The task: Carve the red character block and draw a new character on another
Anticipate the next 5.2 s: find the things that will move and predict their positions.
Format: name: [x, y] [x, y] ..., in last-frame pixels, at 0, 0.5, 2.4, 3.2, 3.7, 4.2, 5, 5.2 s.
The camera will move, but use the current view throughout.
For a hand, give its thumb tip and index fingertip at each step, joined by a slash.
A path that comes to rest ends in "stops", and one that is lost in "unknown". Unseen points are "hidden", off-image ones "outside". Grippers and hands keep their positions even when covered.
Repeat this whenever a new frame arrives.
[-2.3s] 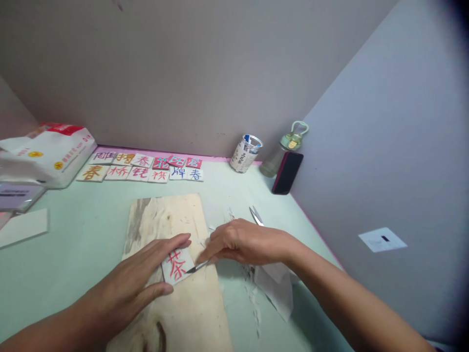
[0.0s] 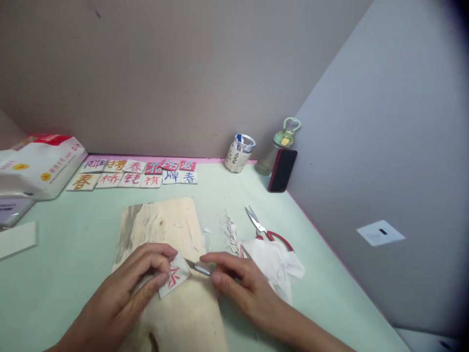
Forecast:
white block with red 茶 character: [172, 274] [171, 273] [158, 258] [176, 281] [177, 281] [177, 281] [174, 286] [174, 285]
silver craft knife: [202, 270] [196, 285] [231, 239] [202, 296] [199, 294] stops
left hand: [163, 274]/[167, 280] [166, 282]/[175, 250] [145, 271]/[157, 240] [173, 293]/[181, 258] [176, 293]/[182, 257] [178, 293]/[180, 256] stops
right hand: [212, 276]/[198, 265] [216, 297]/[197, 289] [230, 251]/[226, 259] [221, 310]/[201, 298] [222, 309]/[201, 297] [218, 312]/[197, 299] [215, 313]/[199, 300] [214, 316]/[197, 302]

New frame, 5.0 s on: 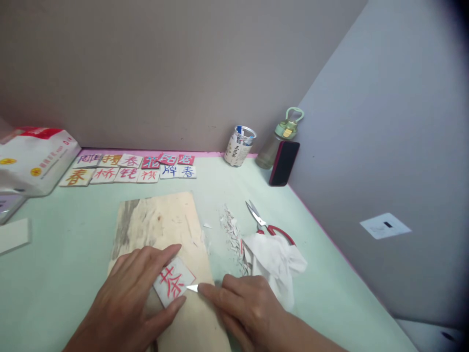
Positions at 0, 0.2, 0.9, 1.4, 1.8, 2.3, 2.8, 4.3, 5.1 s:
white block with red 茶 character: [174, 282] [173, 281] [174, 280] [173, 280] [173, 280] [172, 282] [174, 276] [176, 279] [183, 279]
silver craft knife: [197, 288] [196, 292] [199, 284] [200, 281] [202, 279] [203, 280] [198, 285] [203, 275] [204, 282]
left hand: [178, 290]/[178, 250] [178, 290]/[177, 250] [176, 291]/[174, 248] [177, 288]/[176, 246] [175, 290]/[174, 247] [174, 291]/[174, 246] [171, 294]/[174, 249] [176, 295]/[174, 251] [181, 283]/[186, 288]
right hand: [215, 309]/[199, 296] [214, 312]/[197, 298] [221, 306]/[202, 288] [219, 302]/[202, 285] [222, 297]/[203, 281] [224, 293]/[203, 281] [215, 299]/[198, 287] [217, 280]/[200, 267] [211, 291]/[201, 260]

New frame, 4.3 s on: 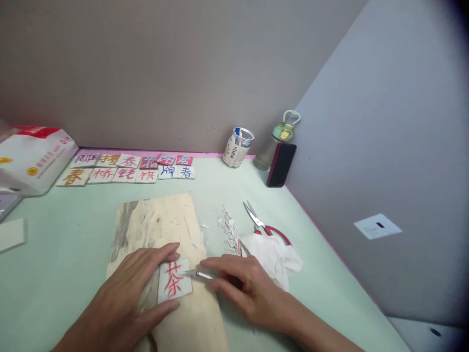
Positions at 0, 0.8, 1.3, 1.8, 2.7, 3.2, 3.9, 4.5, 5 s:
silver craft knife: [201, 275] [202, 281] [201, 278] [200, 311] [197, 291] [193, 286] [195, 284] [199, 281] [195, 280]
left hand: [174, 295]/[172, 251] [179, 283]/[184, 288] [172, 279]/[176, 283] [167, 293]/[174, 244] [180, 295]/[170, 268] [181, 290]/[167, 269] [178, 287]/[165, 271] stops
right hand: [215, 279]/[198, 267] [209, 290]/[199, 260] [211, 287]/[201, 257] [211, 319]/[194, 322] [214, 305]/[195, 301] [211, 304]/[194, 291] [213, 304]/[195, 294] [218, 290]/[202, 287] [213, 290]/[198, 284]

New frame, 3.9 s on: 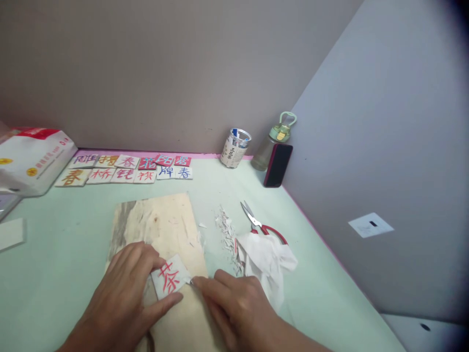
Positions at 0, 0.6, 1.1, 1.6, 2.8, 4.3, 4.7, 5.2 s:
silver craft knife: [191, 282] [195, 278] [191, 277] [192, 280] [189, 284] [190, 291] [188, 289] [199, 271]
left hand: [174, 285]/[162, 270] [172, 284]/[162, 268] [171, 285]/[162, 268] [168, 286]/[165, 267] [168, 293]/[169, 266] [169, 293]/[170, 265] [169, 289]/[167, 268] [170, 291]/[165, 268]
right hand: [208, 301]/[191, 292] [214, 287]/[198, 284] [208, 287]/[195, 282] [210, 285]/[193, 280] [210, 284]/[191, 283] [210, 296]/[197, 295] [210, 301]/[193, 289] [214, 280]/[199, 277]

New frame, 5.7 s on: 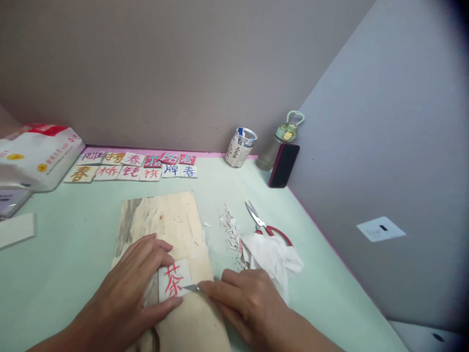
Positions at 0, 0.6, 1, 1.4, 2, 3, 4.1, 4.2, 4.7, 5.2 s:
silver craft knife: [196, 288] [194, 287] [192, 285] [192, 283] [194, 283] [196, 280] [195, 280] [196, 280] [199, 281] [203, 278]
left hand: [175, 287]/[170, 265] [177, 288]/[169, 271] [179, 287]/[168, 274] [182, 282]/[170, 275] [181, 283]/[169, 276] [180, 284]/[169, 276] [179, 285]/[167, 276] [179, 285]/[167, 276] [174, 286]/[173, 264] [174, 283]/[175, 256]
right hand: [213, 297]/[199, 294] [209, 309]/[200, 294] [209, 297]/[197, 285] [208, 300]/[200, 283] [204, 311]/[197, 283] [208, 311]/[200, 281] [218, 307]/[201, 281] [218, 308]/[201, 281] [221, 295]/[205, 292] [223, 284]/[206, 281]

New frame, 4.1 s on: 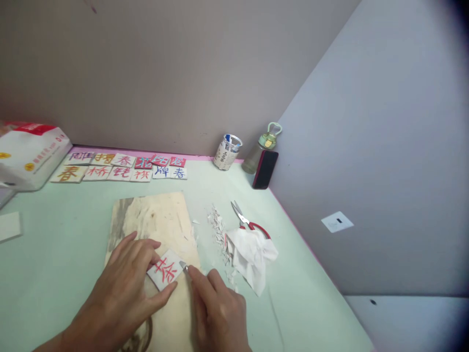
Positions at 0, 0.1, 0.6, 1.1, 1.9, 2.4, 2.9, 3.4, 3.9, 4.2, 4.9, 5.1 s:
white block with red 茶 character: [166, 271] [165, 270] [167, 266] [168, 262] [168, 262] [168, 265] [169, 268] [176, 275] [177, 273] [176, 273] [172, 275] [173, 275]
silver craft knife: [185, 267] [186, 267] [188, 270] [192, 267] [189, 261] [189, 264] [190, 270] [206, 279] [199, 277] [196, 278] stops
left hand: [170, 275]/[159, 266] [170, 275]/[159, 266] [165, 275]/[164, 256] [165, 272]/[166, 249] [167, 271]/[167, 251] [161, 273]/[168, 251] [160, 274]/[172, 252] [163, 282]/[175, 257] [169, 282]/[177, 257] [169, 281]/[175, 259] [169, 284]/[165, 267] [170, 286]/[165, 269]
right hand: [205, 287]/[190, 268] [204, 288]/[190, 268] [208, 280]/[194, 278] [209, 271]/[194, 269] [208, 270]/[192, 259] [204, 267]/[192, 266] [204, 277]/[192, 273] [218, 282]/[200, 281] [212, 283]/[198, 283] [209, 286]/[197, 285] [206, 282]/[195, 285] [207, 283]/[195, 286]

